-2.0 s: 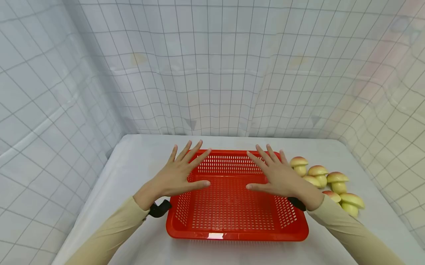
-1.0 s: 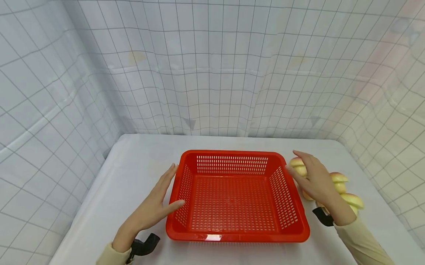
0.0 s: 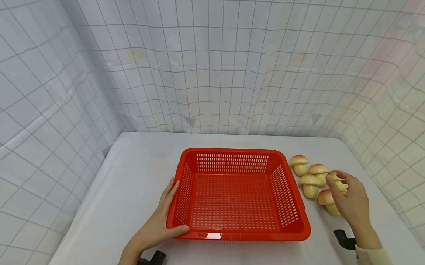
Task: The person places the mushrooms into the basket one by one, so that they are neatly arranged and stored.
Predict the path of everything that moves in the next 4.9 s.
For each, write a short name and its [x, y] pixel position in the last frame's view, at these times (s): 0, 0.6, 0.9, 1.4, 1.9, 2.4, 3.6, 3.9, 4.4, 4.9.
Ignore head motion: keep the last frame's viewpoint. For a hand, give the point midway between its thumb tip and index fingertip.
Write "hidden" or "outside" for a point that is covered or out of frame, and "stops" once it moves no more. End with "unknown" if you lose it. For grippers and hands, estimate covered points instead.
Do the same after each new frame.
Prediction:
yellow mushroom with reddish cap: [310, 185] [310, 185] [310, 185] [310, 185] [308, 184] [308, 184] [311, 176] [311, 173] [310, 169] [304, 160]
right hand: [324, 175] [315, 179] [311, 181] [308, 183] [303, 180] [303, 180] [309, 174] [309, 171] [309, 168] [303, 160]

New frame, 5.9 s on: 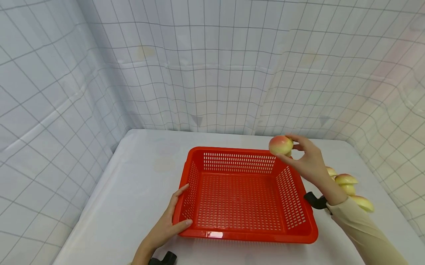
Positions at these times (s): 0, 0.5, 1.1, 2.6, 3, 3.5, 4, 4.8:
yellow mushroom with reddish cap: [281, 146] [258, 145] [236, 151] [216, 176] stops
right hand: [275, 146] [250, 145] [229, 151] [206, 175] stops

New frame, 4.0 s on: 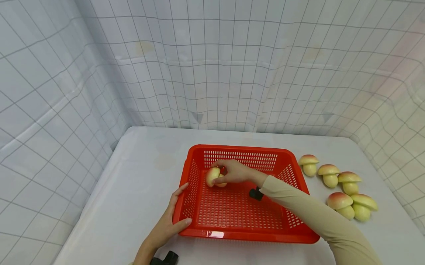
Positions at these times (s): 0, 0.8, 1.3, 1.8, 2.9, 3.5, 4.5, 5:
right hand: [205, 176] [205, 176] [206, 172] [217, 162] [306, 156] [333, 178] [335, 192] [330, 196]

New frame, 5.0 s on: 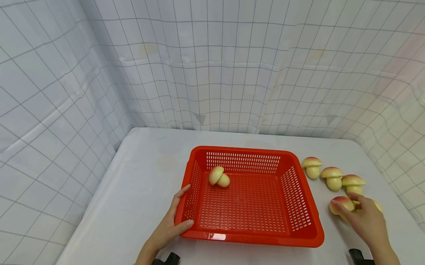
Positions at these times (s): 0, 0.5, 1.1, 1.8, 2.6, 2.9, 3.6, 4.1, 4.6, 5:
yellow mushroom with reddish cap: [343, 207] [343, 206] [342, 205] [338, 195] [326, 184] [323, 178] [308, 168] [291, 161] [273, 159] [263, 163]
right hand: [334, 199] [334, 201] [332, 201] [329, 191] [319, 179] [316, 175] [299, 166] [282, 160] [264, 158] [252, 162]

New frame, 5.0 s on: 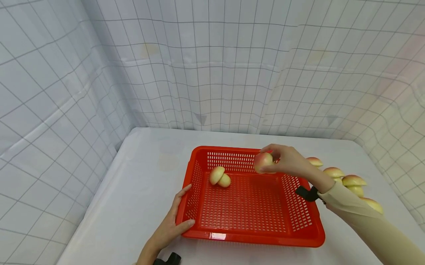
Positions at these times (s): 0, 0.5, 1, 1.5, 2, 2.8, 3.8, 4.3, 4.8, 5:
yellow mushroom with reddish cap: [264, 163] [253, 170] [247, 175] [245, 178] stops
right hand: [253, 162] [242, 169] [236, 174] [234, 178] [233, 179] [232, 177] [238, 169] [271, 159] [316, 164] [336, 168]

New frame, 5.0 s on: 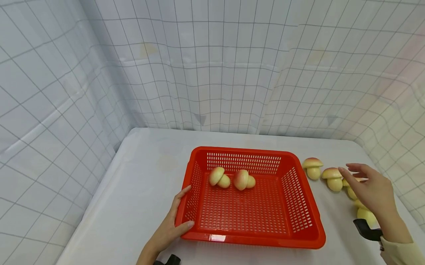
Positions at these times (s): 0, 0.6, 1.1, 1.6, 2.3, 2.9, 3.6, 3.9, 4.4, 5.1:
yellow mushroom with wide cap: [365, 214] [365, 214] [365, 214] [366, 210] [364, 209] [363, 208] [364, 203] [360, 199] [348, 192] [330, 188]
right hand: [337, 169] [366, 197] [367, 205] [365, 207] [362, 204] [361, 203] [362, 198] [358, 194] [344, 190] [322, 185]

